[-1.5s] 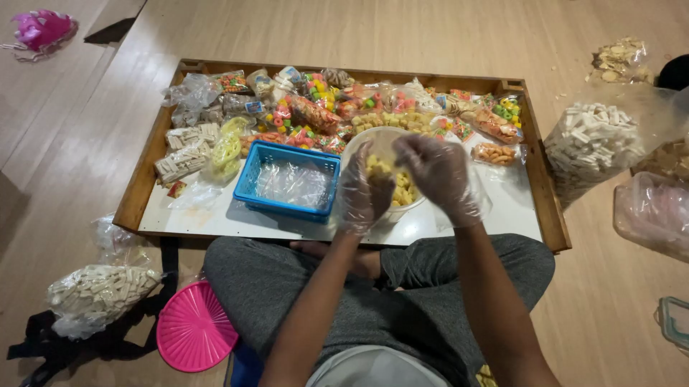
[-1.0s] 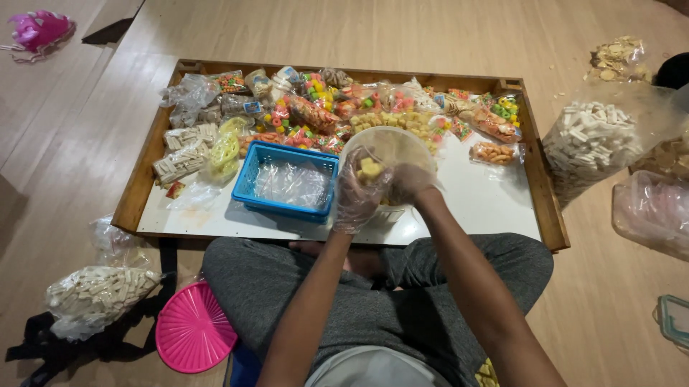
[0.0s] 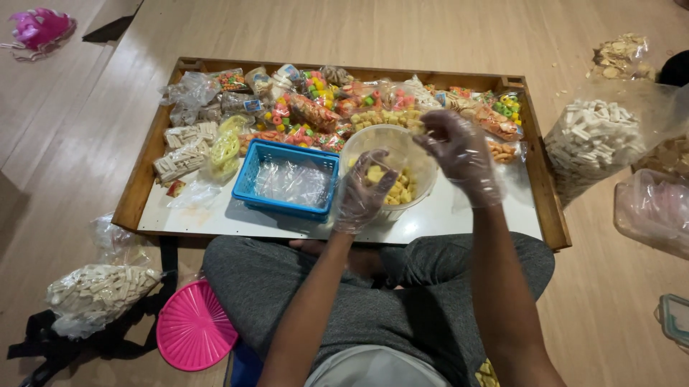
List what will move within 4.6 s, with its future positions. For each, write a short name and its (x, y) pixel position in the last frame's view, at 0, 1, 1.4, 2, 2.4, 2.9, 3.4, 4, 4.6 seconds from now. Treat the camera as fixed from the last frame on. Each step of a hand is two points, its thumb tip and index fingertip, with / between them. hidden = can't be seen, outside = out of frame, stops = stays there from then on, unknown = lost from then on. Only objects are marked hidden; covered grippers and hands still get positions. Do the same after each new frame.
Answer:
small clear plastic bag of yellow snacks: (375, 174) (392, 179) (390, 178) (384, 177) (371, 173) (370, 175) (370, 174) (377, 175) (381, 178)
left hand: (400, 170)/(390, 153) (410, 193)/(399, 164) (408, 198)/(399, 165) (410, 184)/(382, 141) (394, 166)/(375, 140) (392, 168)/(377, 140) (390, 169)/(382, 144) (399, 178)/(386, 146) (406, 183)/(389, 152)
right hand: (414, 139)/(420, 114) (407, 164)/(404, 158) (408, 164)/(407, 156) (389, 164)/(389, 156) (414, 135)/(415, 128) (378, 166)/(377, 159) (377, 177)/(374, 166) (409, 140)/(417, 123) (390, 179)/(383, 172)

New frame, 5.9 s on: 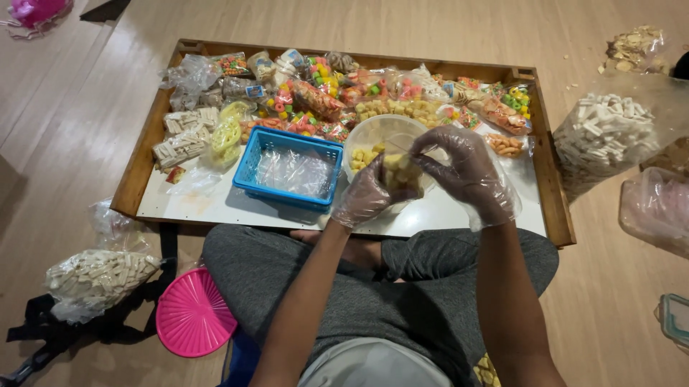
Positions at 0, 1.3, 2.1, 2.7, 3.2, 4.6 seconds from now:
small clear plastic bag of yellow snacks: (398, 170) (400, 172) (388, 166) (371, 158) stops
left hand: (411, 195)/(398, 158) (411, 196)/(406, 174) (411, 179)/(394, 143) (399, 152)/(382, 135) (393, 152)/(380, 134) (397, 158)/(383, 138)
right hand: (413, 159)/(413, 152) (418, 158)/(417, 151) (400, 161)/(398, 153) (396, 152)/(410, 150) (399, 169)/(406, 170) (403, 147)/(395, 137)

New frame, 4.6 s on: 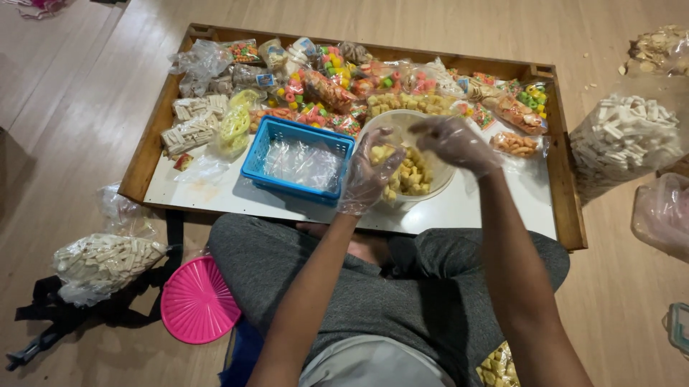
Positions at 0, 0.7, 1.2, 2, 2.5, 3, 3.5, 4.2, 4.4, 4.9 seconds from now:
small clear plastic bag of yellow snacks: (380, 156) (395, 162) (397, 162) (398, 159) (403, 156) (399, 155) (397, 142) stops
left hand: (411, 153)/(397, 131) (415, 167)/(395, 128) (416, 205)/(399, 131) (427, 166)/(406, 134) (414, 173)/(400, 133) (403, 167)/(398, 136) (416, 142)/(368, 115) (422, 152)/(388, 110) (417, 148)/(392, 115) (416, 141)/(398, 122)
right hand: (416, 142)/(408, 131) (415, 172)/(417, 157) (413, 154)/(411, 147) (411, 150)/(410, 148) (413, 147)/(422, 145) (418, 151)/(416, 146) (411, 138)/(407, 125) (415, 141)/(411, 133) (417, 143)/(412, 135) (449, 169)/(444, 162)

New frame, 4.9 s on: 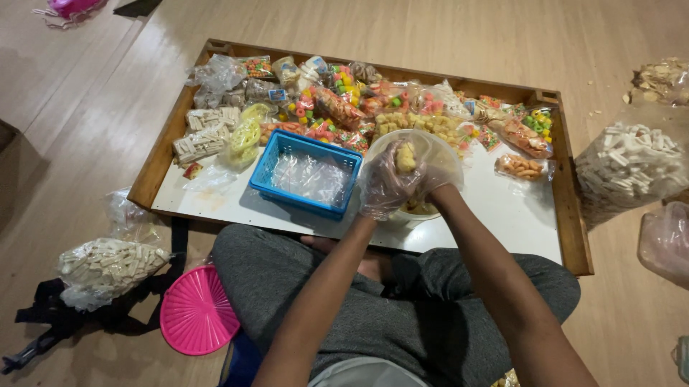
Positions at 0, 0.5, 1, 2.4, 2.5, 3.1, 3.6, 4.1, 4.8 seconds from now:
left hand: (424, 162)/(407, 143) (422, 162)/(406, 140) (422, 169)/(405, 141) (428, 178)/(417, 152) (423, 171)/(415, 149) (425, 176)/(423, 150) (427, 177)/(423, 143) (423, 178)/(417, 138) (422, 176)/(417, 141)
right hand: (455, 190)/(450, 183) (458, 208)/(453, 201) (428, 170)/(423, 163) (425, 162)/(416, 158) (422, 162)/(411, 162) (423, 165)/(423, 160) (426, 167)/(423, 158) (414, 174)/(419, 169) (423, 176)/(426, 168)

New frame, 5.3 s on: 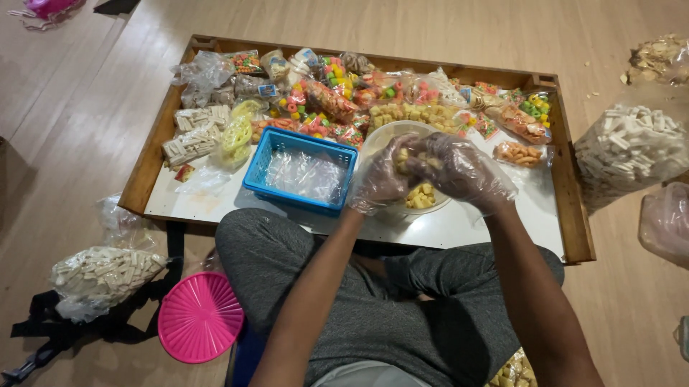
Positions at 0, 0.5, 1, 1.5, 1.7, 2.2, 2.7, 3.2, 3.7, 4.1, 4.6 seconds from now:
left hand: (427, 168)/(423, 141) (427, 165)/(404, 127) (425, 171)/(409, 134) (415, 135)/(408, 121) (416, 138)/(409, 123) (423, 144)/(412, 125) (430, 148)/(415, 124) (428, 161)/(411, 135) (431, 168)/(413, 138) (433, 163)/(407, 131) (427, 156)/(409, 131)
right hand: (413, 163)/(412, 152) (421, 152)/(418, 147) (428, 135)/(426, 132) (404, 152)/(414, 128) (397, 161)/(404, 139) (401, 171)/(405, 154) (412, 173)/(414, 161) (440, 138)/(444, 124) (428, 141)/(429, 139) (417, 156)/(417, 145) (412, 159)/(411, 145)

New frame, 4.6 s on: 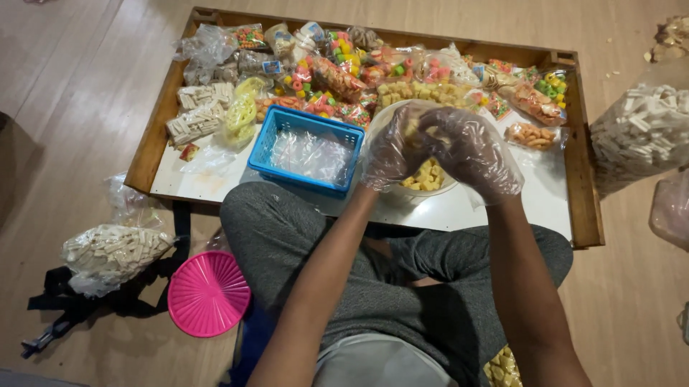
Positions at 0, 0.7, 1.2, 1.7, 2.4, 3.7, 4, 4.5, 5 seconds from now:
left hand: (438, 137)/(419, 110) (429, 143)/(417, 104) (428, 134)/(421, 114) (431, 139)/(403, 107) (433, 145)/(420, 113) (446, 148)/(420, 104) (420, 125)/(406, 103) (444, 149)/(427, 115) (425, 154)/(422, 127)
right hand: (423, 139)/(422, 125) (453, 97)/(449, 96) (430, 159)/(435, 159) (426, 144)/(428, 130) (410, 132)/(410, 131) (412, 136)/(410, 129) (415, 138)/(415, 123) (431, 130)/(427, 123) (424, 136)/(424, 126)

